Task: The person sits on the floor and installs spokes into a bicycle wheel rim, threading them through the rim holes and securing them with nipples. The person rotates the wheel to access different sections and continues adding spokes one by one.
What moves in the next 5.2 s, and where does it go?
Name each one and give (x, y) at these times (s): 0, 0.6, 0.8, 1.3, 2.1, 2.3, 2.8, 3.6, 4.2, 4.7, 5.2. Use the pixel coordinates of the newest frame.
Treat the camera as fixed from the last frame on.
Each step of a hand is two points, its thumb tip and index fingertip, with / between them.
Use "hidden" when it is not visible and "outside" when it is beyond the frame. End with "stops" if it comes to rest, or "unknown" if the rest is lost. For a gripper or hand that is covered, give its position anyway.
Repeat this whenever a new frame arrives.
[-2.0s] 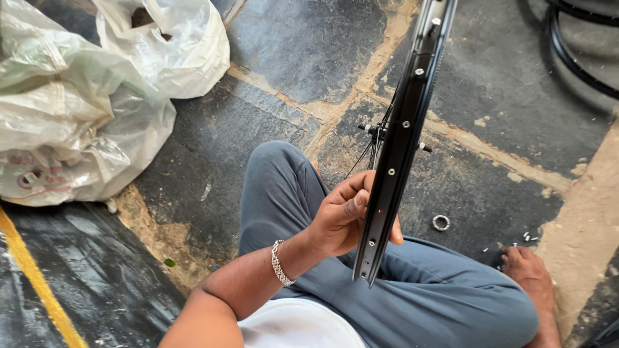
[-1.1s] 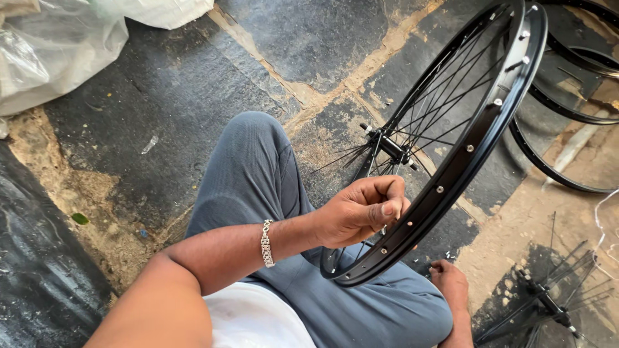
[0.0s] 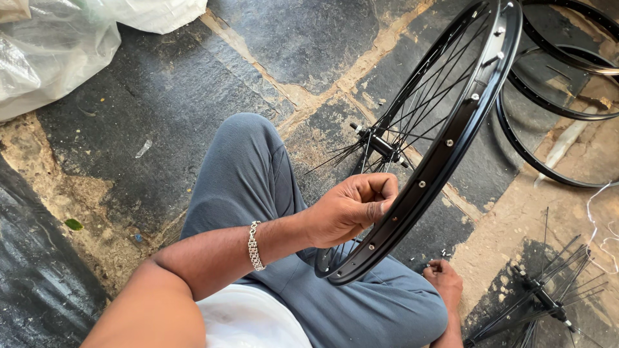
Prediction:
black spoked bicycle wheel: (413, 141) (417, 144) (418, 147) (406, 151) (415, 148) (413, 149) (399, 150) (400, 151) (396, 143) (396, 140) (396, 137)
small silver spoke nipple: hidden hidden hidden hidden hidden hidden (470, 325) (439, 286) (438, 287) (397, 248) (391, 239)
left hand: (387, 203)/(383, 209) (385, 205)/(383, 211) (382, 205)/(380, 208) (362, 209)/(375, 220) (359, 212)/(358, 223) (356, 209)/(362, 222) (350, 206)/(365, 216) (381, 217)/(382, 235) (384, 218)/(389, 238) (386, 219)/(391, 240) (392, 222)/(399, 240)
right hand: (427, 265)/(430, 262) (458, 270)/(457, 267) (436, 257)/(430, 255) (434, 265)/(430, 256) (430, 268)/(427, 262) (451, 275)/(453, 273) (477, 327)/(478, 325) (449, 296)/(445, 286) (442, 296)/(442, 279) (392, 255)/(409, 252) (396, 244)/(411, 240)

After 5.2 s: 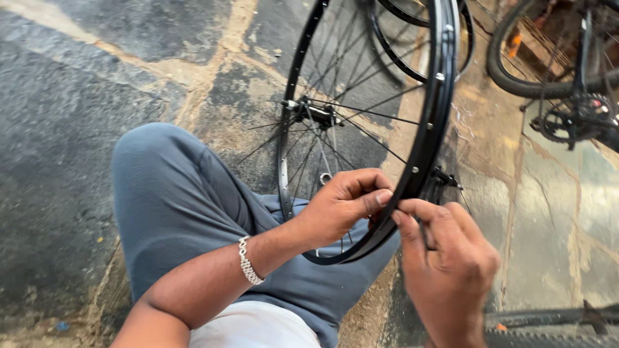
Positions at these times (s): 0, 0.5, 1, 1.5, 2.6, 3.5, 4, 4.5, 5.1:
small silver spoke nipple: (395, 210) (403, 208) (411, 206) (418, 204) hidden hidden hidden hidden hidden
left hand: (387, 194)/(393, 204) (404, 197)/(413, 198) (412, 189)/(408, 204) (409, 191)/(412, 203) (412, 191)/(420, 198) (418, 188)/(421, 203) (419, 190)/(424, 199) stops
right hand: (400, 213)/(412, 205) (419, 217)/(427, 207) (416, 212)/(425, 203) (421, 213)/(431, 194) (426, 210)/(438, 195) (428, 210)/(440, 197) (431, 210)/(442, 195) (430, 210)/(445, 192) (428, 208)/(447, 192)

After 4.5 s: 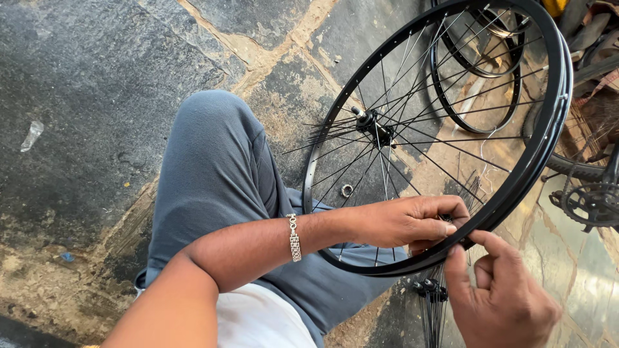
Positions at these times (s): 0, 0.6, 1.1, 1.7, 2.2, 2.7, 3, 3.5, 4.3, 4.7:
black spoked bicycle wheel: (426, 133) (424, 133) (426, 134) (435, 153) (438, 163) (426, 150) (425, 150) (423, 154) (419, 151) (424, 158)
left hand: (455, 228)/(463, 234) (452, 228)/(459, 234) (453, 226)/(457, 234) (439, 227)/(441, 235) (419, 238)/(424, 218) (393, 252)/(391, 242) (398, 255)/(396, 247) (396, 249)/(389, 249) (413, 243)/(415, 246) (409, 242)/(411, 246)
right hand: (460, 249)/(481, 236) (458, 246)/(481, 237) (457, 242)/(477, 238) (296, 321)/(292, 322) (363, 280)/(364, 269) (406, 273)/(407, 260) (425, 276)/(428, 258) (409, 273)/(412, 258) (372, 275)/(370, 263) (379, 290)/(383, 280)

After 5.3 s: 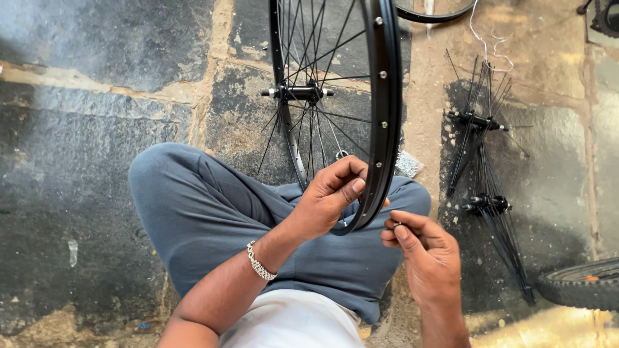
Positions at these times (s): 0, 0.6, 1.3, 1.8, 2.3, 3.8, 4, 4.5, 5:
black spoked bicycle wheel: (329, 94) (327, 94) (333, 89) (331, 81) (333, 73) (345, 63) (343, 62) (338, 63) (338, 64)
small silver spoke nipple: (398, 223) (368, 197) hidden hidden hidden hidden hidden hidden hidden
left hand: (362, 181)/(369, 184) (357, 181)/(360, 183) (368, 178)/(374, 180) (371, 178)/(381, 173) (372, 178)/(370, 163) (371, 179)/(377, 167) (370, 178)/(375, 168) (366, 180)/(373, 167) (362, 181)/(370, 165)
right hand: (402, 230)/(396, 215) (368, 203)/(380, 196) (380, 195)/(386, 185) (383, 192)/(406, 162) (393, 189)/(403, 167) (398, 187)/(413, 179) (398, 187)/(411, 180) (396, 187)/(410, 174) (395, 188)/(405, 180)

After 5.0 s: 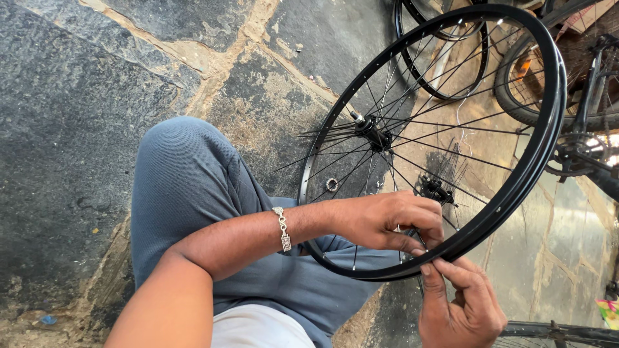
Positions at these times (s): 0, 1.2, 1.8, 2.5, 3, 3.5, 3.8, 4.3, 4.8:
black spoked bicycle wheel: (421, 140) (431, 153) (430, 148) (424, 140) (422, 137) (423, 139) (425, 138) (427, 140) (416, 136)
left hand: (423, 259)/(432, 246) (412, 260)/(421, 249) (417, 259)/(424, 251) (424, 260)/(429, 249) (429, 260)/(433, 254) (437, 258)/(447, 252) (441, 259)/(443, 256) (443, 260)/(453, 254) (449, 262)/(455, 254)
right hand: (428, 263)/(439, 260) (412, 269)/(478, 258) (412, 267)/(474, 251) (426, 266)/(488, 250) (436, 265)/(494, 252) (447, 266)/(504, 254) (449, 270)/(507, 258) (454, 273)/(512, 264) (461, 271)/(523, 261)

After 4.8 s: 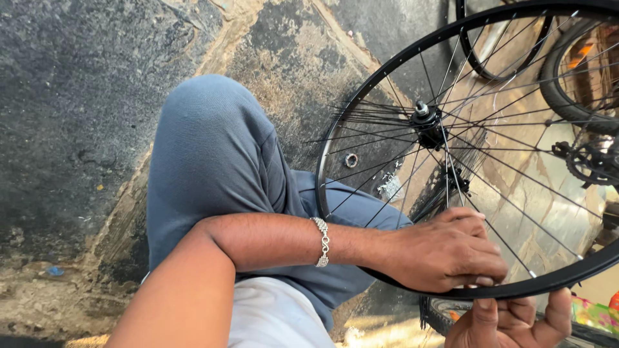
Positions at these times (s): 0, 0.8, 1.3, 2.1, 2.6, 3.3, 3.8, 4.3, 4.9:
black spoked bicycle wheel: (474, 143) (477, 149) (478, 156) (509, 186) (499, 179) (498, 186) (503, 186) (497, 194) (515, 188)
left hand: (486, 290)/(493, 283) (475, 287)/(487, 281) (451, 274)/(459, 272) (414, 258)/(419, 255) (404, 251)/(408, 247) (428, 268)/(441, 266) (439, 284)/(453, 280) (431, 273)/(451, 271) (545, 119)/(589, 32)
right hand: (490, 294)/(553, 293) (473, 297)/(540, 293) outside outside outside outside (550, 278)/(566, 244) (445, 278)/(509, 276) (462, 267)/(526, 248)

